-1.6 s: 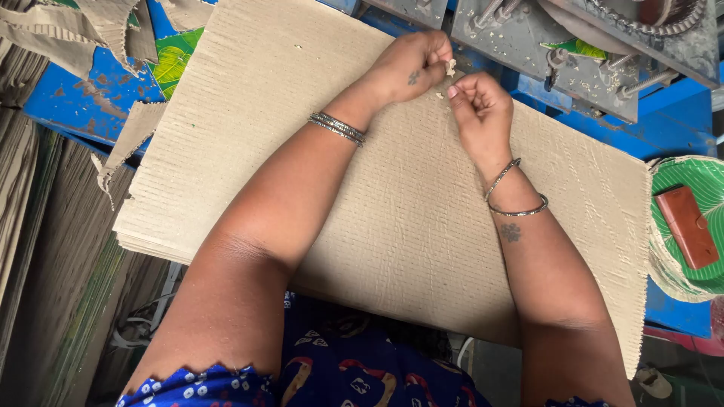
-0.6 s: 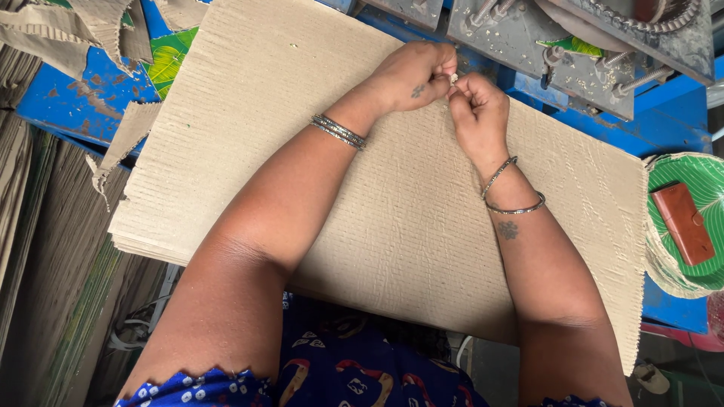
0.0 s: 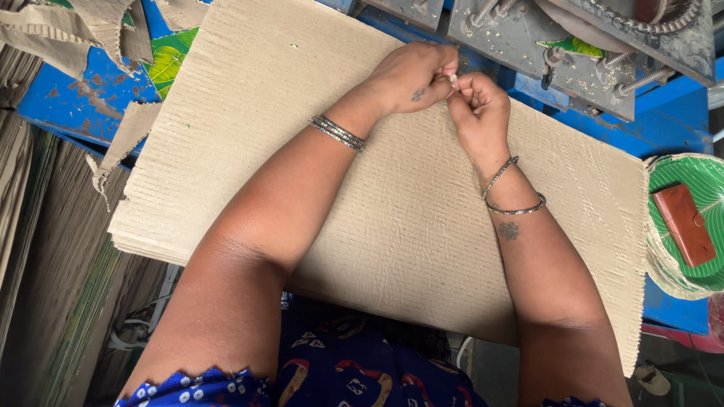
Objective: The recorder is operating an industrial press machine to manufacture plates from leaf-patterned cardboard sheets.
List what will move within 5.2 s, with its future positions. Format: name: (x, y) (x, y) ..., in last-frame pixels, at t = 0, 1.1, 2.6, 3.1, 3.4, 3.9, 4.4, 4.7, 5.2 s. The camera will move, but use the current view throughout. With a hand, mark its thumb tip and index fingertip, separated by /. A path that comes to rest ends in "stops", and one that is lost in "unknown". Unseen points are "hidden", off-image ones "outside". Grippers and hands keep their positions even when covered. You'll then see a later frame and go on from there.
left hand: (444, 84)/(442, 74) (450, 82)/(445, 69) (444, 90)/(446, 73) (452, 91)/(448, 71) (456, 79)/(448, 71) (449, 78)/(446, 71) (437, 62)/(437, 57) (444, 73)/(439, 70) (442, 74)/(442, 70)
right hand: (452, 92)/(450, 90) (459, 87)/(454, 90) (453, 79)/(456, 88) (462, 75)/(456, 89) (464, 75)/(456, 91) (461, 85)/(461, 87) (457, 90)/(457, 91) (447, 89)/(448, 87) (451, 85)/(452, 84)

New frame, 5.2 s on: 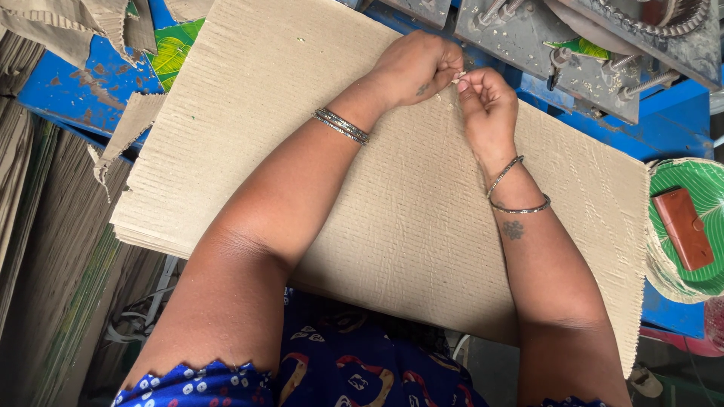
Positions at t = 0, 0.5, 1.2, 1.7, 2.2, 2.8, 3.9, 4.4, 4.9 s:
left hand: (451, 74)/(452, 69) (456, 86)/(453, 75) (452, 83)/(452, 71) (446, 72)/(445, 68) (453, 86)/(453, 77) (453, 81)/(453, 71) (456, 85)/(452, 73) (456, 86)/(446, 79) (437, 26)/(430, 39)

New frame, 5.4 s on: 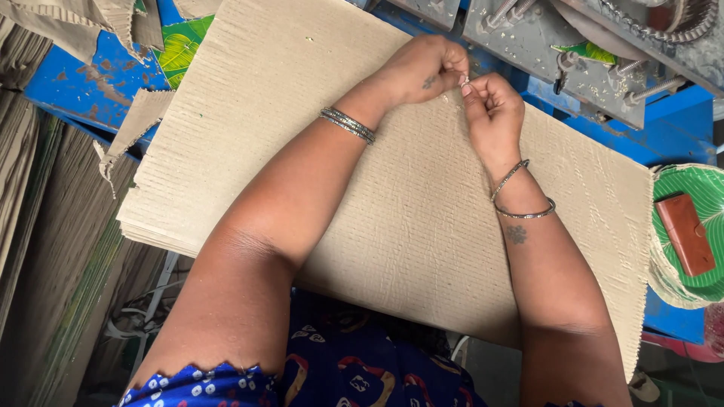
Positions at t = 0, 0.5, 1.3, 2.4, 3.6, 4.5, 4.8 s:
left hand: (461, 81)/(460, 75) (459, 83)/(458, 77) (453, 83)/(452, 77) (449, 89)/(449, 81) (454, 89)/(450, 77) (452, 93)/(448, 80) (451, 93)/(444, 82)

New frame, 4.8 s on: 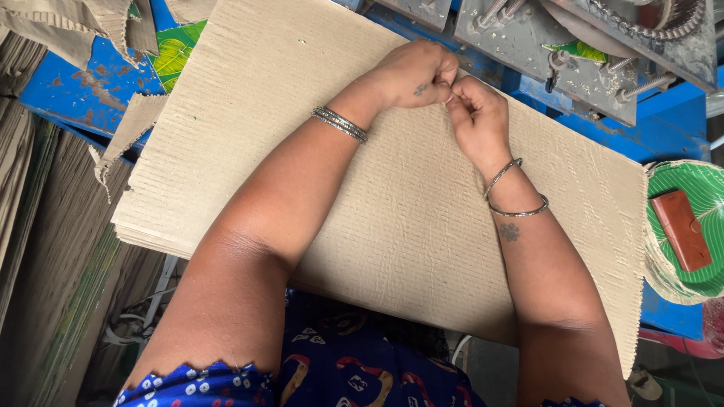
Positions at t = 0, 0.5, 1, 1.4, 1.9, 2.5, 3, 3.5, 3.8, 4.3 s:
small beige cardboard scrap: (451, 90) (459, 77) (466, 78) (464, 82) stops
left hand: (444, 94)/(437, 84) (454, 83)/(449, 77) (458, 76)/(462, 66) (464, 80)/(459, 71) (460, 86)/(455, 77) (454, 86)/(453, 74) stops
right hand: (449, 96)/(455, 101) (459, 85)/(462, 91) (469, 80)/(464, 89) (470, 81)/(463, 90) (469, 86)/(463, 91) (464, 87)/(463, 96) (462, 87)/(460, 96) (461, 88)/(459, 94) stops

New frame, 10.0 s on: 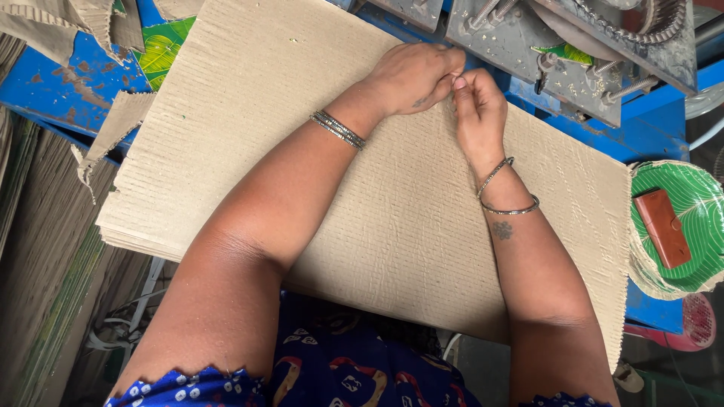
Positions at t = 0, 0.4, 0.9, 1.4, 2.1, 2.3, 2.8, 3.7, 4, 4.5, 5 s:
right hand: (457, 80)/(456, 92) (462, 87)/(457, 92) (457, 79)/(457, 95) (461, 83)/(465, 79) (458, 84)/(460, 86) (456, 87)/(460, 83) (463, 85)/(461, 87) (463, 79)/(453, 94) (453, 82)/(455, 86) (445, 90)/(450, 91) (443, 93)/(446, 96)

